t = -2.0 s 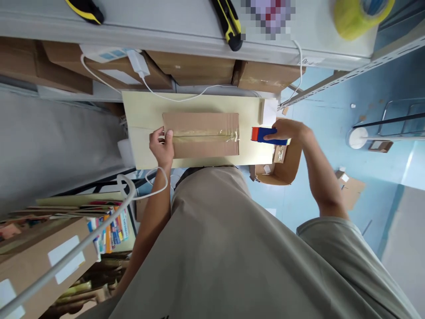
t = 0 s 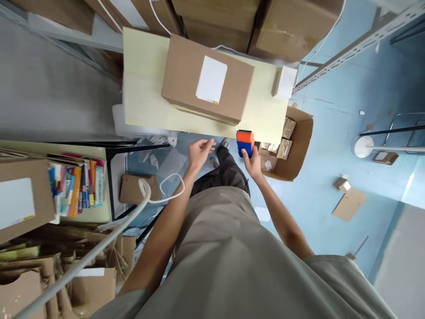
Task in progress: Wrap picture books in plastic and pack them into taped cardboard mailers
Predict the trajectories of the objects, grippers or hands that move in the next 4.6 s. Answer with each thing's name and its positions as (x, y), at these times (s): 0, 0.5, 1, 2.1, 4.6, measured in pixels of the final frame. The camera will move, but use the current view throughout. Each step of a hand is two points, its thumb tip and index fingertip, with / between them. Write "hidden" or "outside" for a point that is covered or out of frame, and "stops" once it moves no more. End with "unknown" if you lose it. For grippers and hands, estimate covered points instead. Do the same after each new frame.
brown cardboard box with white label: (207, 80) (207, 80) (207, 80) (207, 80) (212, 70)
orange and blue tape dispenser: (245, 143) (239, 161) (247, 165) (257, 130) (231, 117)
left hand: (213, 138)/(213, 143) (228, 153)/(228, 152) (218, 151)/(217, 152) (218, 118)/(214, 113) (252, 63)/(233, 42)
right hand: (242, 148)/(245, 148) (236, 168)/(242, 162) (246, 171)/(252, 163) (252, 135)/(256, 134) (230, 125)/(222, 127)

